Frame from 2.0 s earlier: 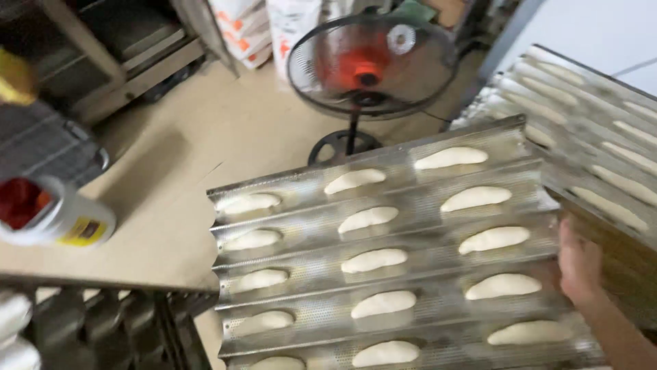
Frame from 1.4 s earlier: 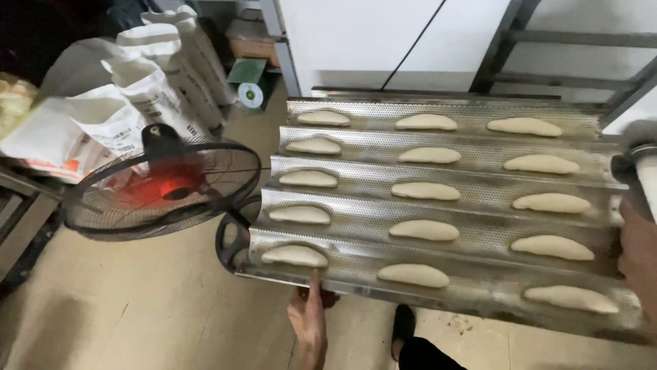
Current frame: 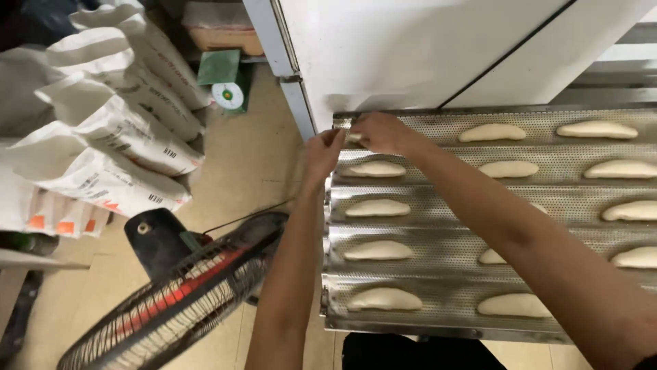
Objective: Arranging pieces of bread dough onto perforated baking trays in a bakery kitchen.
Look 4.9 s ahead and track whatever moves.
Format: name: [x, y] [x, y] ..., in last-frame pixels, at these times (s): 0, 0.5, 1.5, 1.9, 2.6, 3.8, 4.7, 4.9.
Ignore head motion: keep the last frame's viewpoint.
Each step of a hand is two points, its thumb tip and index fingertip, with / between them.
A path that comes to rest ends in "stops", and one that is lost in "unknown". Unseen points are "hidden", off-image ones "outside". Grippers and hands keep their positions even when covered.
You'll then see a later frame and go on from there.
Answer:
oblong dough piece: [356, 137] [375, 138] [378, 139] [377, 132] stops
left hand: [344, 131]/[341, 130] [376, 135]/[367, 136] [346, 143]/[342, 140] [346, 138]/[345, 133] [373, 165]/[371, 163] [349, 174]/[344, 165] [365, 200]/[367, 201] [368, 207]/[366, 198]
right hand: [361, 143]/[351, 134] [384, 150]/[382, 132] [411, 148]/[410, 137] [413, 141]/[413, 131] [380, 185]/[373, 162] [413, 174]/[413, 165] [370, 218]/[366, 200] [382, 219]/[379, 201]

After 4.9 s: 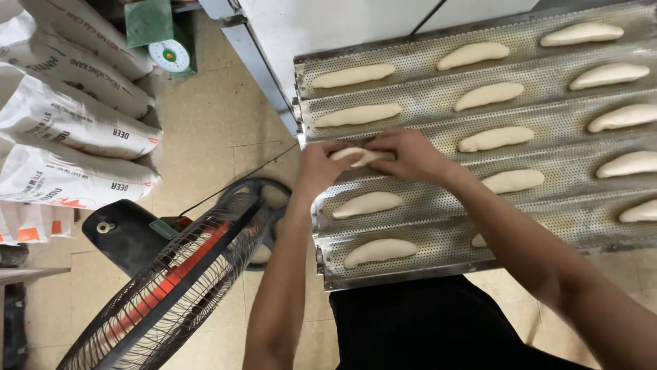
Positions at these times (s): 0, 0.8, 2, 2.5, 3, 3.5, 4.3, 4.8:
oblong dough piece: [361, 156] [364, 154] [372, 144] stops
oblong dough piece: [368, 205] [368, 205] [371, 197] [377, 190] [381, 193] [389, 190] [384, 187] [384, 187]
oblong dough piece: [380, 252] [380, 252] [380, 252] [380, 252] [380, 252] [380, 252] [390, 239] [395, 233]
left hand: [358, 155]/[354, 146] [328, 160]/[324, 154] [366, 186]/[363, 182] [352, 190]/[352, 176] [341, 196]/[338, 185] [344, 197]/[345, 185] [383, 225]/[376, 216] [362, 225]/[361, 213]
right hand: [375, 165]/[368, 147] [405, 153]/[403, 142] [379, 209]/[372, 182] [408, 187]/[400, 171] [423, 188]/[421, 174] [423, 184]/[420, 173] [398, 240]/[389, 214] [414, 224]/[409, 208]

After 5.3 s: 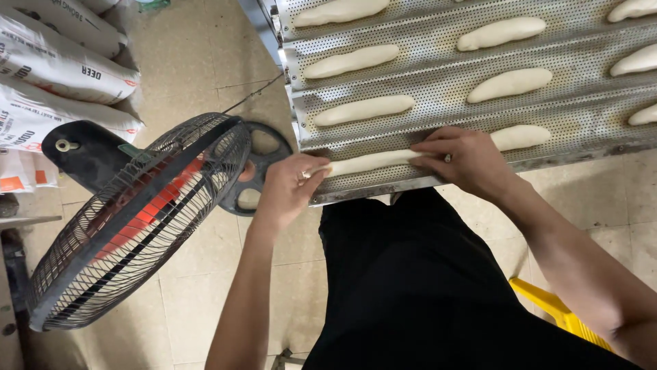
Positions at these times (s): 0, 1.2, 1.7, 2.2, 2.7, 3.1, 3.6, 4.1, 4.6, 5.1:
oblong dough piece: [372, 161] [425, 127] stops
left hand: [325, 170]/[328, 161] outside outside outside outside outside outside outside [428, 5]/outside [453, 6]/[443, 5]
right hand: [417, 163]/[415, 147] outside outside outside outside outside [497, 3]/outside outside outside outside

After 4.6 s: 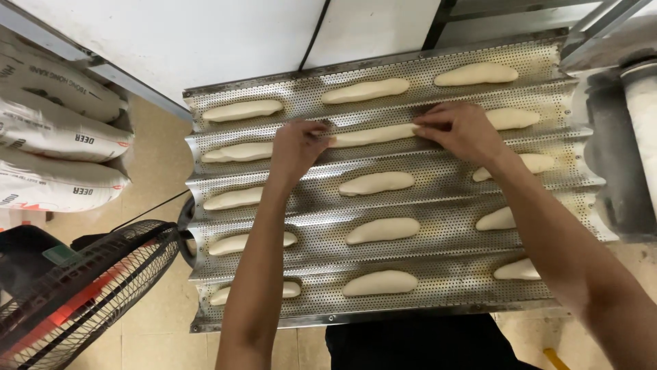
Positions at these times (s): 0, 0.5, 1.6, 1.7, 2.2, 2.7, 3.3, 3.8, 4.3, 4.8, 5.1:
oblong dough piece: [377, 183] [377, 183] [380, 163] [379, 164] [380, 174] [380, 178] [371, 175] stops
left hand: [334, 143]/[328, 133] [338, 158]/[337, 151] [365, 166]/[366, 155] [361, 160]/[365, 153] [338, 177]/[338, 168] [337, 187]/[339, 178] [341, 197]/[340, 185] [381, 216]/[380, 209] [363, 213]/[363, 200] [337, 223]/[333, 214] [340, 229]/[337, 218]
right hand: [418, 131]/[417, 122] [406, 135]/[405, 124] [401, 170]/[390, 156] [401, 161]/[387, 150] [400, 174]/[398, 161] [415, 183]/[415, 167] [384, 216]/[379, 200] [392, 235]/[380, 212] [411, 210]/[406, 194] [425, 218]/[423, 202] [421, 221]/[421, 204]

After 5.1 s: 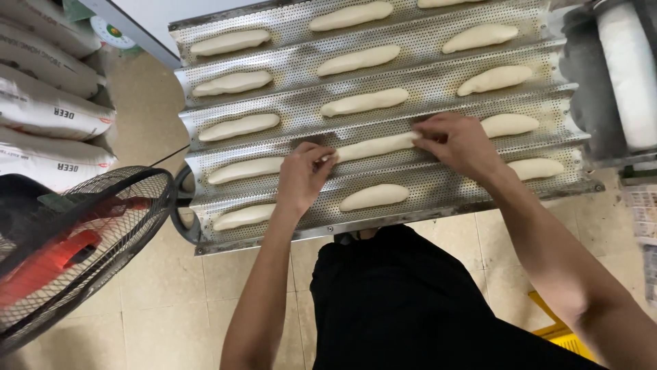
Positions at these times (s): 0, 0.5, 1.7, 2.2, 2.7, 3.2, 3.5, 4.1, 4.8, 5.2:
oblong dough piece: [374, 197] [354, 194] [369, 188] [368, 186] [405, 173] [510, 134] stops
oblong dough piece: [448, 2] [448, 2] [448, 2] [448, 2] [448, 2] outside outside outside outside outside
left hand: [335, 158]/[332, 150] [339, 175]/[340, 166] [334, 182]/[337, 172] [333, 185]/[328, 177] [346, 160]/[342, 153] outside outside outside outside [440, 2]/outside
right hand: [415, 144]/[414, 128] [363, 195]/[354, 179] [419, 170]/[412, 159] [419, 170]/[418, 156] [429, 173]/[423, 165] [448, 2]/outside outside outside outside outside

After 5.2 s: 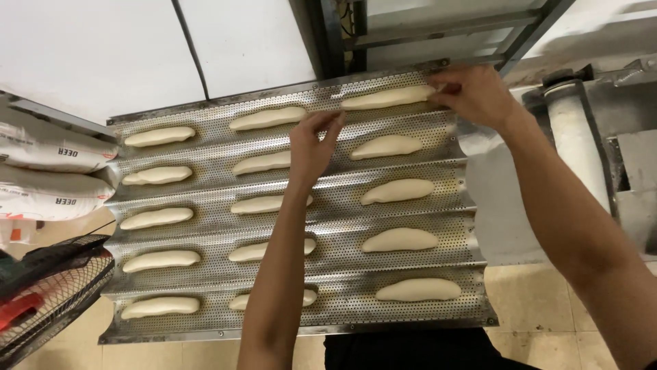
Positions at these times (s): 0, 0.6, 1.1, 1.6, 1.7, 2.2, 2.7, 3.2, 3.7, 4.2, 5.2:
oblong dough piece: [386, 147] [380, 144] [389, 134] [392, 143] [391, 143] stops
oblong dough piece: [397, 190] [397, 190] [397, 190] [397, 190] [397, 190] [397, 190] [389, 184] [400, 175] [397, 183] [395, 184] [391, 182]
left hand: [343, 120]/[343, 112] [370, 128]/[375, 133] [379, 130]/[377, 121] [350, 149]/[348, 141] [351, 151]/[347, 142] [353, 153]/[353, 145] [380, 169]/[384, 172] [391, 171]/[389, 160] [352, 185]/[353, 179] [357, 193]/[357, 184] [384, 216]/[385, 217]
right hand: [432, 99]/[431, 82] [378, 154]/[371, 137] [408, 137]/[400, 122] [434, 139]/[435, 126] [434, 140]/[436, 126] [419, 152]/[418, 140] [385, 196]/[377, 177] [419, 179]/[411, 162] [440, 178]/[440, 167] [435, 182]/[435, 171] [394, 243]/[386, 220]

